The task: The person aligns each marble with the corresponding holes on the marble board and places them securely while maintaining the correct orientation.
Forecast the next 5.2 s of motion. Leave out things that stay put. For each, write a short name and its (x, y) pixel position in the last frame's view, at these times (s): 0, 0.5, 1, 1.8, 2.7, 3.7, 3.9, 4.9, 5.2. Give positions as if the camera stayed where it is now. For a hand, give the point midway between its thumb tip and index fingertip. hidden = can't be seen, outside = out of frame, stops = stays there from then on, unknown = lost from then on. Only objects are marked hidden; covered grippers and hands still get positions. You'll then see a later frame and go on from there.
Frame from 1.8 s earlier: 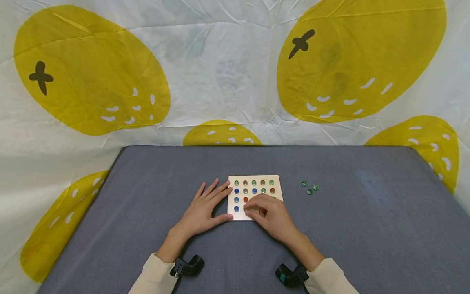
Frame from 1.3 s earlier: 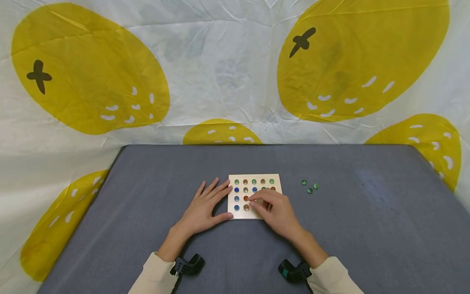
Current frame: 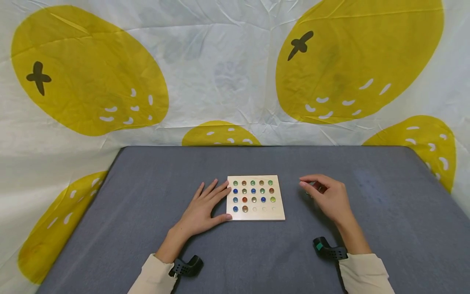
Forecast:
green glass marble: (308, 192) (308, 192) (308, 192) (308, 192) (308, 194) (296, 192) (291, 193) (270, 201) (264, 204)
right hand: (306, 184) (315, 189) (315, 192) (313, 194) (312, 197) (300, 194) (295, 195) (273, 203) (267, 208)

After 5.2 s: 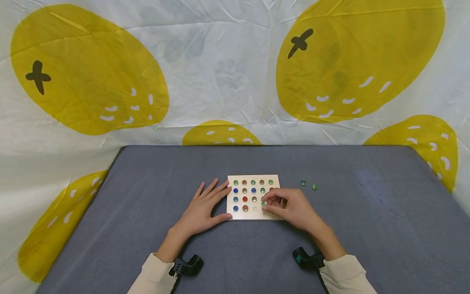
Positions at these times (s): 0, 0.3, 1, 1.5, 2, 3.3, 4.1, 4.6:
green glass marble: (264, 203) (260, 206) (256, 208) stops
right hand: (267, 207) (263, 210) (259, 211) (259, 211) (259, 212) (271, 197) (292, 187) (301, 184)

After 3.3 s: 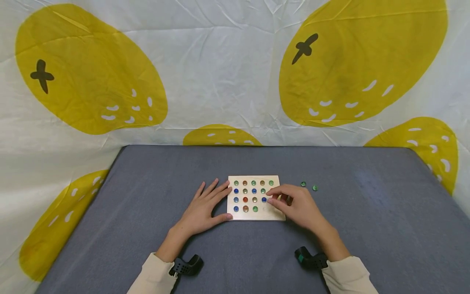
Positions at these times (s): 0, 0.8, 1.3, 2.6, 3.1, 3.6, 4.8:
right hand: (273, 201) (294, 190) (303, 187) (321, 188) (320, 190) (320, 191) (317, 187)

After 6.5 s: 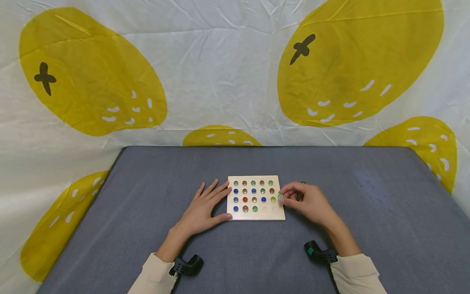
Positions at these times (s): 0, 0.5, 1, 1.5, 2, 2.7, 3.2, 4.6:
green glass marble: (281, 197) (273, 201) (270, 206) (268, 207) stops
right hand: (285, 199) (278, 203) (274, 208) (273, 210) (272, 211) (271, 211) (270, 211) (296, 191)

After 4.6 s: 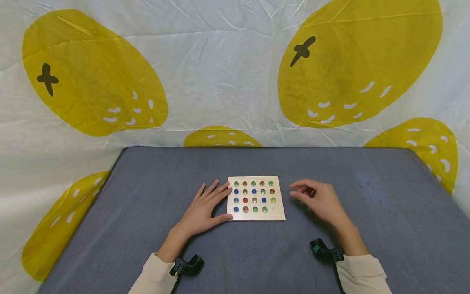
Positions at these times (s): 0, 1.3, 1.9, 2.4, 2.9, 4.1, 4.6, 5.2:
green glass marble: hidden (303, 185) (303, 185) (303, 188) (303, 190) (299, 189) (293, 190) (286, 192)
right hand: (296, 192) (307, 187) (307, 188) (307, 190) (307, 192) (303, 191) (297, 192) (290, 194)

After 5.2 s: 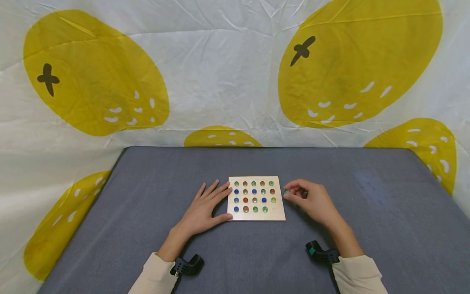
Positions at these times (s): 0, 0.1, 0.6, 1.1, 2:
green glass marble: (286, 192) (285, 193) (281, 196) (277, 203) (275, 209)
right hand: (291, 194) (289, 195) (284, 198) (280, 205) (279, 213)

